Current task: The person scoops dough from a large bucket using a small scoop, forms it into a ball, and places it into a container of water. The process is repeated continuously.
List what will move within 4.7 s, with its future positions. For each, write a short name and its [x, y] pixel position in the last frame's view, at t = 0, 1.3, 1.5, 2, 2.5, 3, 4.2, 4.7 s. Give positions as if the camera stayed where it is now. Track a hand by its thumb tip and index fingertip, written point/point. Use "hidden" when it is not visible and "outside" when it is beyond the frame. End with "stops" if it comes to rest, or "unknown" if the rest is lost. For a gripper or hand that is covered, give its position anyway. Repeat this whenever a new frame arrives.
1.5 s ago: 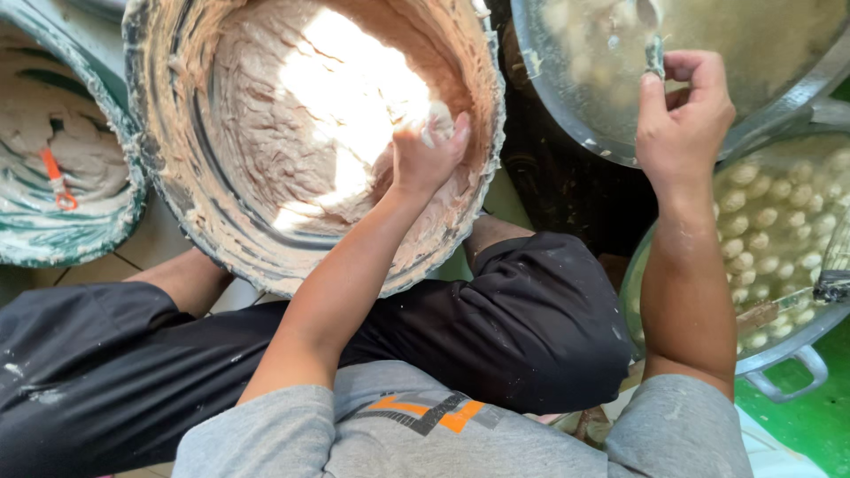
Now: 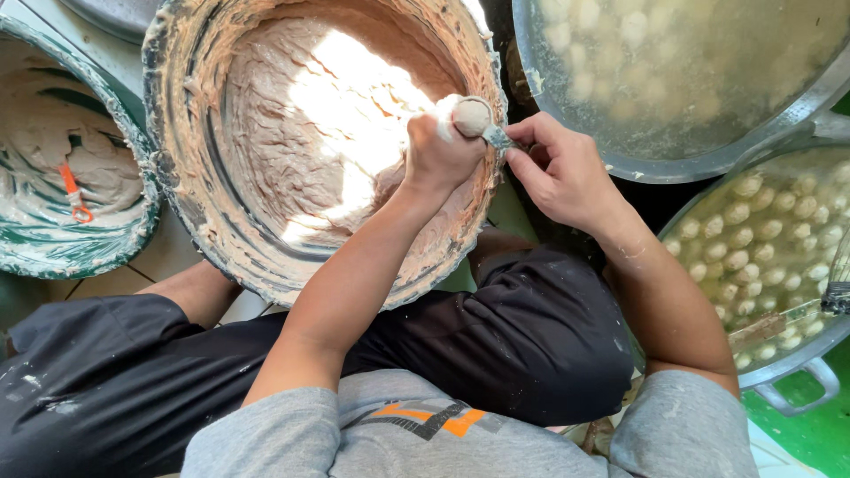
small metal scoop with wrapped handle: [486, 129] [571, 24] outside [515, 113] [518, 128] [546, 103] [718, 143] [722, 178]
left hand: [490, 128]/[475, 121] [454, 190]/[417, 215] [456, 193]/[413, 185] [493, 127]/[474, 130] [480, 127]/[456, 116] [486, 124]/[466, 143] outside [412, 36]/[406, 45]
right hand: [510, 151]/[508, 135] [580, 64]/[581, 52] [625, 18]/outside [541, 146]/[543, 127] [542, 157]/[535, 147] [573, 139]/[574, 122] [698, 183]/[718, 169] [708, 188]/[699, 205]

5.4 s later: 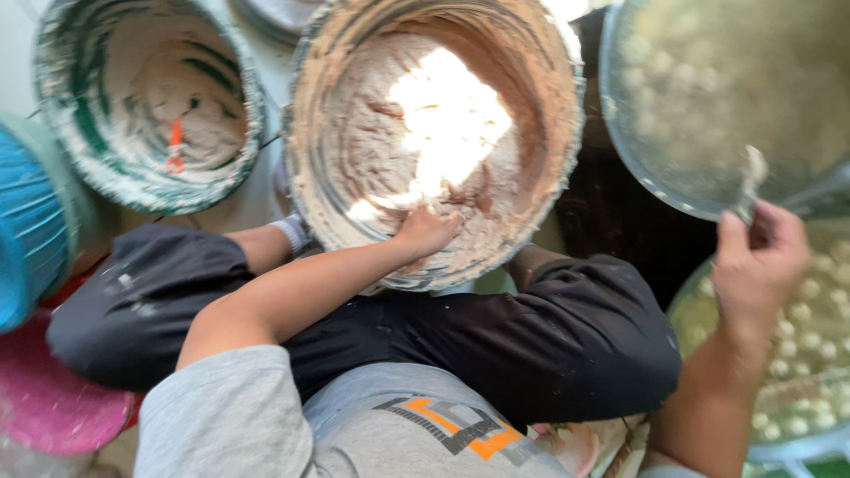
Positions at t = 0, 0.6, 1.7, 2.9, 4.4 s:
small metal scoop with wrapped handle: [750, 182] [698, 125] [709, 151] [696, 119] [575, 161]
left hand: [456, 214]/[441, 219] [552, 154]/[533, 168] [543, 153]/[528, 152] [549, 154]/[534, 157] [554, 162]/[541, 145]
right hand: [730, 215]/[746, 209] [692, 156]/[706, 140] [709, 177]/[718, 153] [687, 157]/[698, 147] [592, 183]/[585, 170]

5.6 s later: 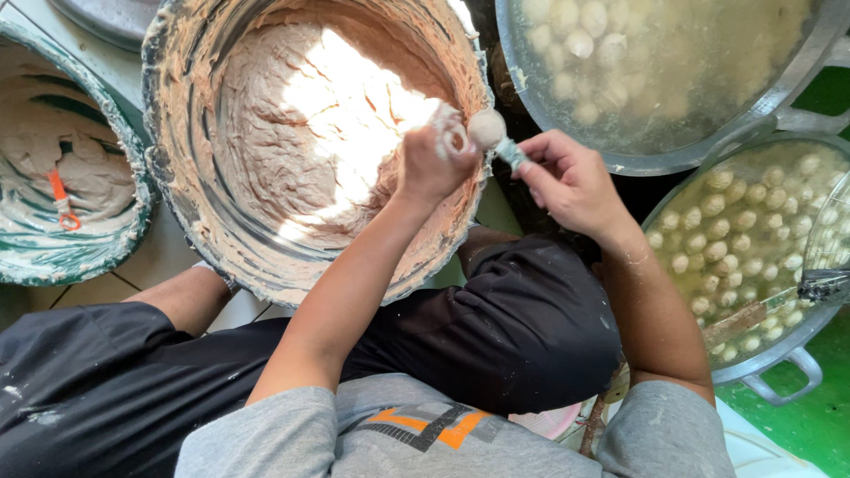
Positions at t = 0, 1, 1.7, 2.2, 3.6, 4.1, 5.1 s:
small metal scoop with wrapped handle: [502, 143] [505, 99] [489, 105] [539, 32] outside [487, 131] [487, 147]
dough ball: hidden hidden [449, 121] [530, 8] hidden hidden hidden
left hand: [474, 139]/[461, 122] [463, 132]/[421, 132] [472, 117]/[452, 120] [449, 137]/[434, 120] [468, 137]/[452, 149] [488, 127]/[479, 112] [489, 141]/[478, 129]
right hand: [526, 164]/[520, 156] [529, 122]/[522, 112] [517, 133]/[516, 109] [552, 68]/[548, 56] [597, 15]/[605, 8] [510, 148]/[507, 137] [508, 167]/[505, 150]

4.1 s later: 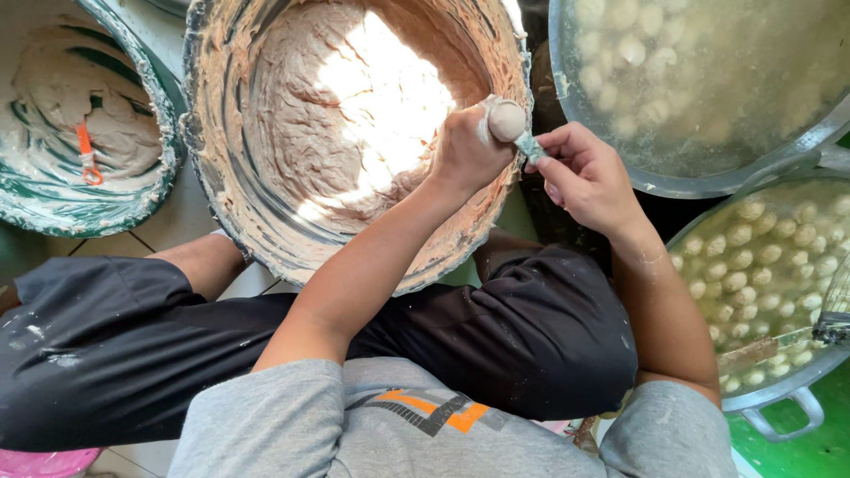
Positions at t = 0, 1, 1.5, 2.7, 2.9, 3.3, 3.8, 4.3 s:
small metal scoop with wrapped handle: [519, 137] [518, 153] [707, 76] [656, 100] [676, 90] [522, 151] [633, 52] [518, 153]
dough ball: hidden [504, 142] [707, 56] hidden hidden hidden hidden hidden
dough ball: hidden hidden hidden hidden hidden [509, 136] [612, 37] hidden
left hand: [520, 133]/[512, 116] [519, 147]/[510, 133] [476, 178]/[436, 163] [492, 140]/[472, 146] [499, 133]/[485, 136] [518, 139]/[506, 133] [483, 145]/[463, 153] [512, 146]/[507, 135]
right hand: [541, 157]/[539, 145] [537, 176]/[536, 158] [698, 106]/[708, 96] [656, 132]/[673, 115] [669, 125]/[677, 120] [541, 175]/[538, 164] [646, 83]/[651, 72] [534, 177]/[531, 163]

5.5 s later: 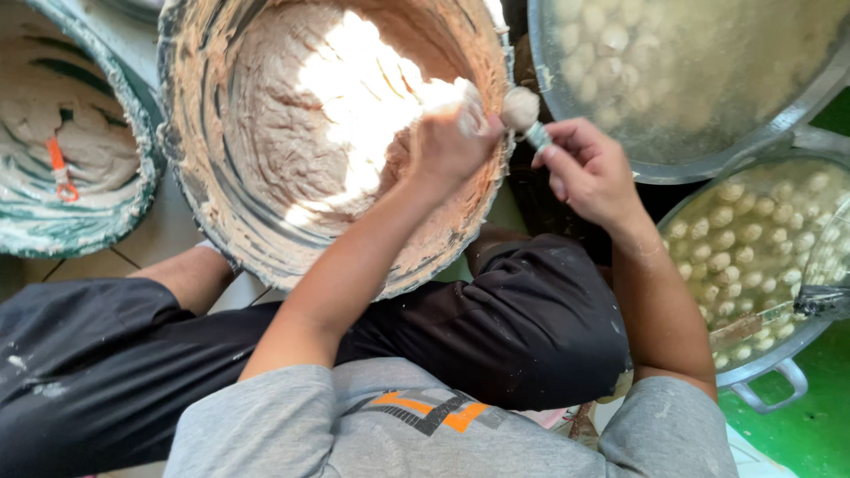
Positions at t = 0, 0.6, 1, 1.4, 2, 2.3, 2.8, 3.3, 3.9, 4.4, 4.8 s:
small metal scoop with wrapped handle: [530, 125] [694, 31] [499, 132] [593, 43] [501, 130] [532, 85] [610, 24] [513, 140] [702, 72] [515, 159] [603, 114]
dough ball: hidden hidden [480, 124] [586, 18] hidden hidden hidden hidden hidden hidden hidden
dough ball: hidden hidden hidden hidden [484, 120] [521, 63] hidden hidden hidden hidden hidden
dough ball: hidden hidden hidden hidden hidden hidden hidden hidden [455, 129] [500, 147] [597, 92]
left hand: [493, 126]/[462, 113] [484, 114]/[460, 114] [493, 131]/[487, 122] [471, 133]/[445, 144] [502, 129]/[488, 122] [473, 132]/[459, 142] [475, 133]/[463, 146] [490, 139]/[477, 127] [482, 136]/[452, 140] [508, 151]/[499, 146] [458, 138]/[444, 124]
right hand: [552, 148]/[546, 136] [680, 70]/[692, 56] [518, 155]/[517, 132] [596, 79]/[597, 58] [518, 157]/[517, 130] [548, 112]/[540, 90] [609, 58]/[612, 46] [536, 160]/[530, 147] [686, 123]/[692, 105] [532, 180]/[524, 162] [604, 151]/[602, 126]

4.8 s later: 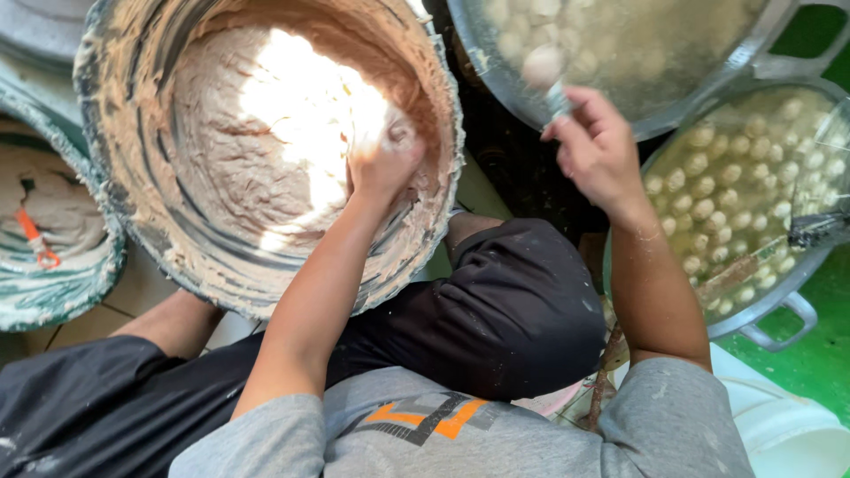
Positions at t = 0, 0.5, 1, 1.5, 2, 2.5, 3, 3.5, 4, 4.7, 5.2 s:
small metal scoop with wrapped handle: [552, 88] [538, 99] [489, 144] [613, 87] [468, 154] [601, 96] [466, 140] [549, 92] [468, 135] [639, 47] [457, 145]
dough ball: hidden hidden hidden hidden hidden hidden [441, 148] [539, 75] hidden hidden hidden
dough ball: hidden hidden hidden hidden hidden hidden hidden hidden [438, 144] [614, 36] hidden
left hand: [416, 135]/[400, 124] [443, 132]/[428, 137] [446, 129]/[436, 121] [424, 133]/[415, 139] [460, 150]/[456, 139] [422, 140]/[408, 133] [453, 139]/[440, 139] [426, 148]/[403, 156] [455, 143]/[437, 131] [435, 130]/[422, 125] [454, 139]/[443, 135]
right hand: [560, 125]/[554, 99] [562, 142]/[554, 105] [512, 166]/[495, 136] [606, 126]/[606, 94] [492, 171]/[473, 154] [611, 124]/[619, 96] [497, 166]/[488, 144] [562, 119]/[560, 97] [498, 160]/[491, 137] [648, 89]/[652, 67] [483, 165]/[476, 144]

